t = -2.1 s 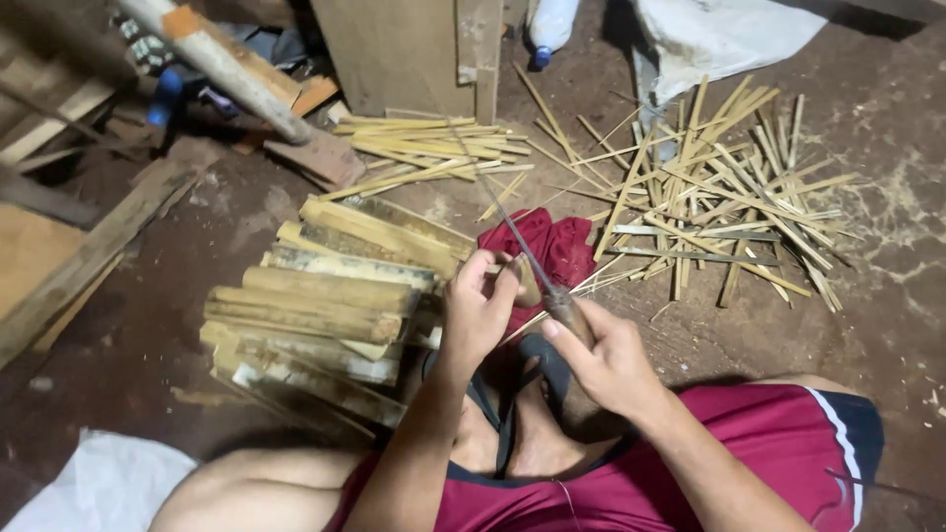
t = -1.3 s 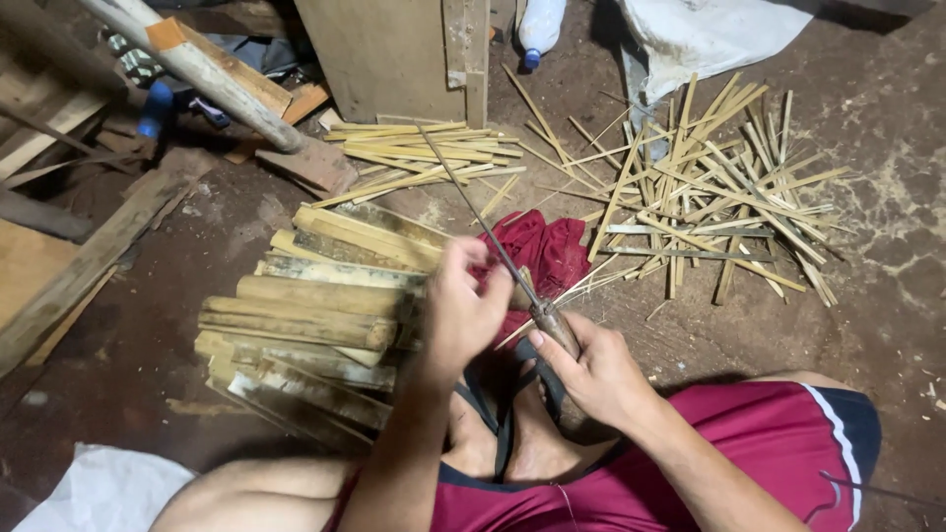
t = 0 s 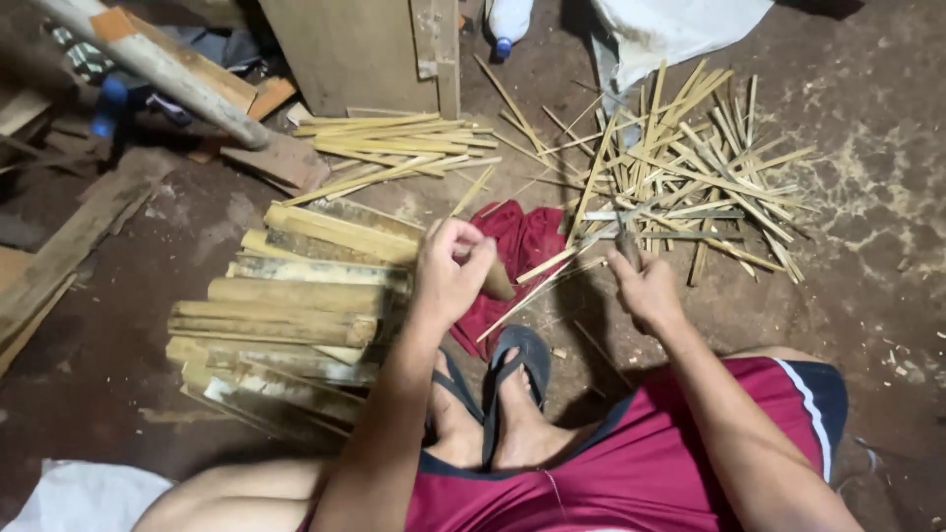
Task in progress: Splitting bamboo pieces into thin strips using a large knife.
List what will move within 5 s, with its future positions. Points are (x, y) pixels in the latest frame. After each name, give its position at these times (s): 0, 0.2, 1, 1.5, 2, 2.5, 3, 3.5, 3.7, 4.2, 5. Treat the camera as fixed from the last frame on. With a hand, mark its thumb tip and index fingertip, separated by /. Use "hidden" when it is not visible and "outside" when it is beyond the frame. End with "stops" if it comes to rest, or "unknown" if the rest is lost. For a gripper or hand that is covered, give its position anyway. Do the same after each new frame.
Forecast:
large knife with wooden handle: (627, 236) (552, 239) (497, 254) (515, 254) (513, 252) (502, 258) (512, 274) (520, 277) (609, 255) (554, 235) (491, 263)
bamboo piece: (495, 276) (497, 277) (491, 287) (503, 279) (504, 281) (498, 284) (501, 291) (502, 278) (508, 274) (501, 282) (494, 298)
left hand: (492, 248)/(481, 244) (490, 252)/(485, 250) (510, 275)/(506, 274) (510, 187)/(523, 169) (503, 269)/(504, 268) (507, 277)/(509, 278) (503, 169)/(514, 147) (535, 241)/(536, 228) (527, 254)/(529, 247) (505, 259)/(497, 263) (511, 288)/(510, 291)
right hand: (614, 257)/(619, 277) (560, 294)/(570, 316) (522, 328)/(536, 336) (530, 317)/(549, 322) (529, 332)/(535, 335) (522, 338)/(530, 333) (526, 346)/(522, 350) (541, 334)/(562, 327) (598, 278)/(615, 285) (552, 317)/(550, 304) (522, 341)/(530, 314)

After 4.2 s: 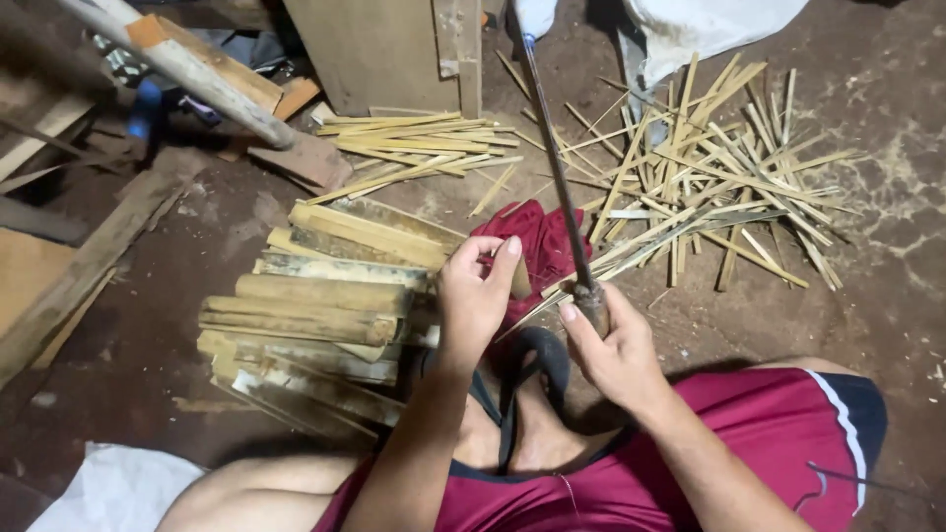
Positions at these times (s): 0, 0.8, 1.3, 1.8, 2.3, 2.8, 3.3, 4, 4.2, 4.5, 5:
large knife with wooden handle: (571, 225) (506, 253) (518, 272) (540, 263) (522, 253) (522, 258) (532, 287) (614, 260) (555, 258) (504, 255) (506, 252)
bamboo piece: (516, 272) (508, 288) (513, 293) (531, 289) (524, 282) (520, 296) (521, 295) (503, 273) (514, 277) stops
left hand: (520, 249)/(511, 253) (525, 278)/(524, 281) (522, 190)/(526, 160) (526, 269)/(527, 276) (523, 277)/(523, 278) (514, 259)/(503, 249) (524, 212)/(528, 203) (512, 251)/(502, 254) (507, 265)/(509, 261) (513, 274)/(515, 275) (517, 277)/(519, 280)
right hand: (567, 308)/(565, 295) (535, 332)/(544, 305) (527, 335)/(543, 341) (546, 302)/(556, 342) (531, 330)/(555, 338) (538, 332)/(549, 348) (533, 333)/(546, 339) (597, 277)/(608, 277) (564, 310)/(566, 318) (523, 329)/(534, 309) (523, 326)/(535, 313)

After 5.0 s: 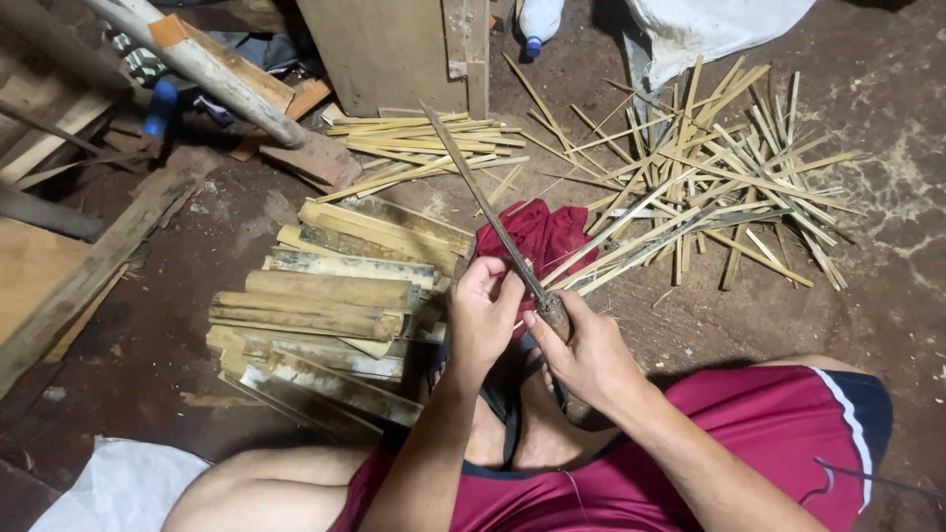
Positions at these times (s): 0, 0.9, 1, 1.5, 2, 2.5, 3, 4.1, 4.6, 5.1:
large knife with wooden handle: (510, 248) (520, 265) (530, 265) (510, 259) (511, 247) (523, 266) (520, 279) (501, 255) (505, 271) (525, 288)
left hand: (521, 273)/(523, 276) (517, 155)/(522, 133) (541, 194)/(544, 169) (500, 271)/(501, 263) (523, 282)/(524, 277) (503, 142)/(500, 116) (533, 256)/(543, 247) (513, 274)/(513, 274) (477, 173)/(460, 159) (518, 272)/(521, 268)
right hand: (527, 321)/(539, 308) (534, 332)/(541, 345) (528, 321)/(545, 332) (520, 327)/(528, 335) (532, 324)/(545, 320) (535, 330)/(541, 336) (531, 324)/(550, 320) (520, 326)/(532, 317) (526, 332)/(540, 342) (532, 327)/(548, 335)

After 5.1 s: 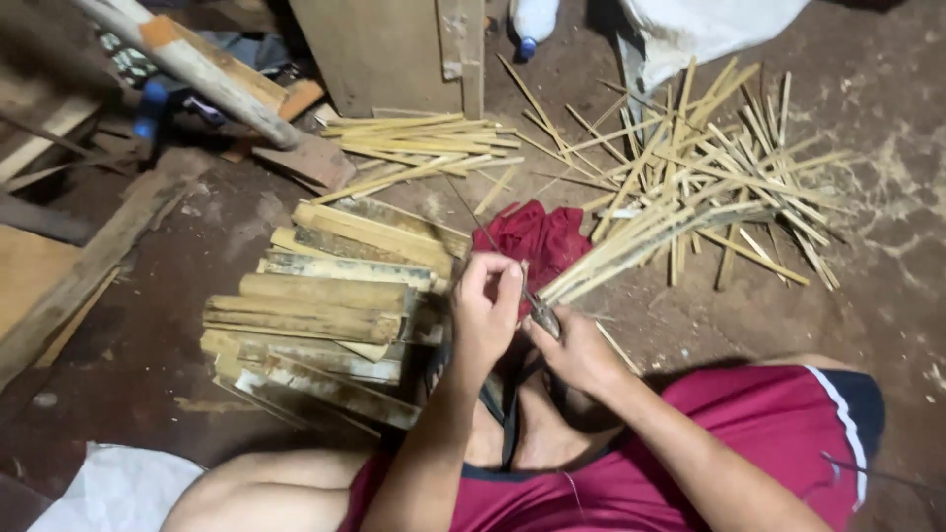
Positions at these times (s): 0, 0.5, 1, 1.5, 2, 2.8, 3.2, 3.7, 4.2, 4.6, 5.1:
large knife with wooden handle: (522, 290) (507, 250) (507, 253) (523, 284) (519, 282) (545, 254) (542, 251) (545, 256) (549, 257) (596, 234) (643, 199)
bamboo piece: (523, 275) (524, 273) (525, 278) (528, 291) (530, 277) (541, 287) (541, 290) (542, 285) (544, 297) (555, 264) (583, 260)
left hand: (515, 274)/(518, 270) (516, 279)/(520, 278) (520, 285)/(525, 281) (520, 176)/(526, 157) (516, 276)/(516, 273) (535, 297)/(539, 269) (537, 297)/(546, 273) (534, 298)/(553, 278) (576, 298)/(556, 252) (533, 257)/(531, 245) (344, 233)/(279, 227)
right hand: (529, 329)/(544, 337) (522, 326)/(535, 318) (522, 328)/(536, 322) (529, 344)/(545, 363) (524, 332)/(527, 332) (569, 291)/(550, 319) (557, 306)/(541, 278) (560, 313)/(548, 282) (562, 313)/(550, 315) (595, 267)/(599, 267) (640, 251)/(643, 262)

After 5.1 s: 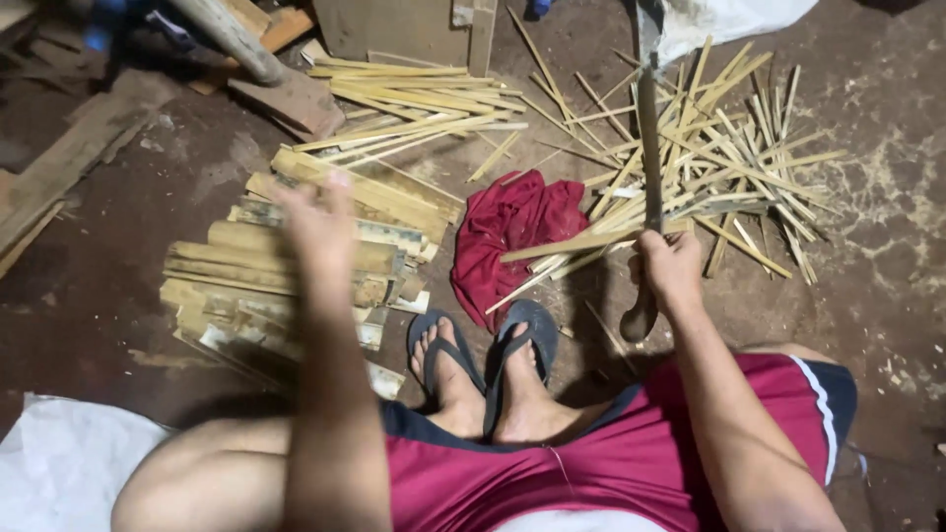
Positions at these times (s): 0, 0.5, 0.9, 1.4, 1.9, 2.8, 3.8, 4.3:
large knife with wooden handle: (652, 185) (571, 215) (553, 232) (552, 224) (540, 222) (723, 205) (527, 242) (511, 212)
bamboo piece: (584, 242) (527, 252) (537, 263) (540, 268) (535, 253) (475, 254) (473, 221) (367, 97)
thin bamboo slivers: hidden (455, 163) (455, 163) (455, 163) (455, 163) (455, 163) (455, 163) (439, 144)
left hand: (339, 193)/(267, 180) (531, 267)/(535, 235) (529, 272)/(536, 250) (536, 275)/(547, 252) (519, 268)/(517, 243) (432, 214)/(471, 244) (421, 198)/(421, 198) (461, 173)/(426, 144)
right hand: (644, 237)/(645, 249) (590, 280)/(567, 264) (572, 262)/(555, 298) (556, 284)/(538, 292) (548, 276)/(536, 252) (714, 208)/(698, 214) (514, 272)/(522, 280) (498, 229)/(502, 243)

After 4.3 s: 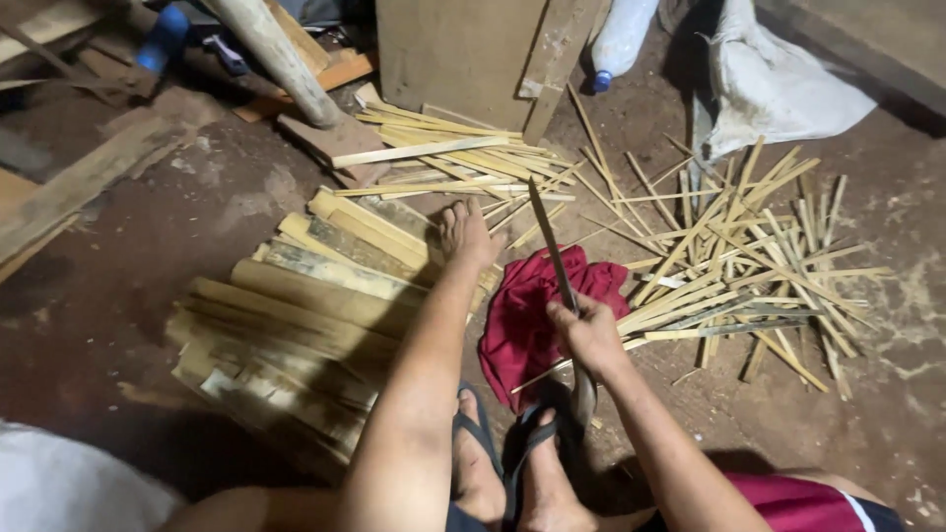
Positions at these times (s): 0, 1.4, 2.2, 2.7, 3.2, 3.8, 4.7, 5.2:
large knife with wooden handle: (566, 293) (698, 345) (594, 291) (625, 339) (655, 338) (650, 330) (666, 325) (729, 295)
narrow bamboo strip: hidden (634, 327) (668, 355) (610, 361) (634, 360) (635, 369) (644, 354) (478, 263)
thin bamboo slivers: (503, 216) (678, 199) stops
left hand: (505, 235)/(472, 200) (584, 333)/(580, 317) (669, 324)/(664, 296) (600, 298)/(601, 285) (601, 360)/(618, 346) (599, 362)/(632, 346) (624, 327)/(606, 340) (380, 257)/(379, 263)
right hand: (550, 309)/(553, 324) (682, 351)/(675, 364) (595, 360)/(596, 350) (628, 357)/(614, 382) (678, 372)/(649, 404) (653, 395)/(641, 356) (670, 356)/(664, 344) (719, 332)/(729, 332)

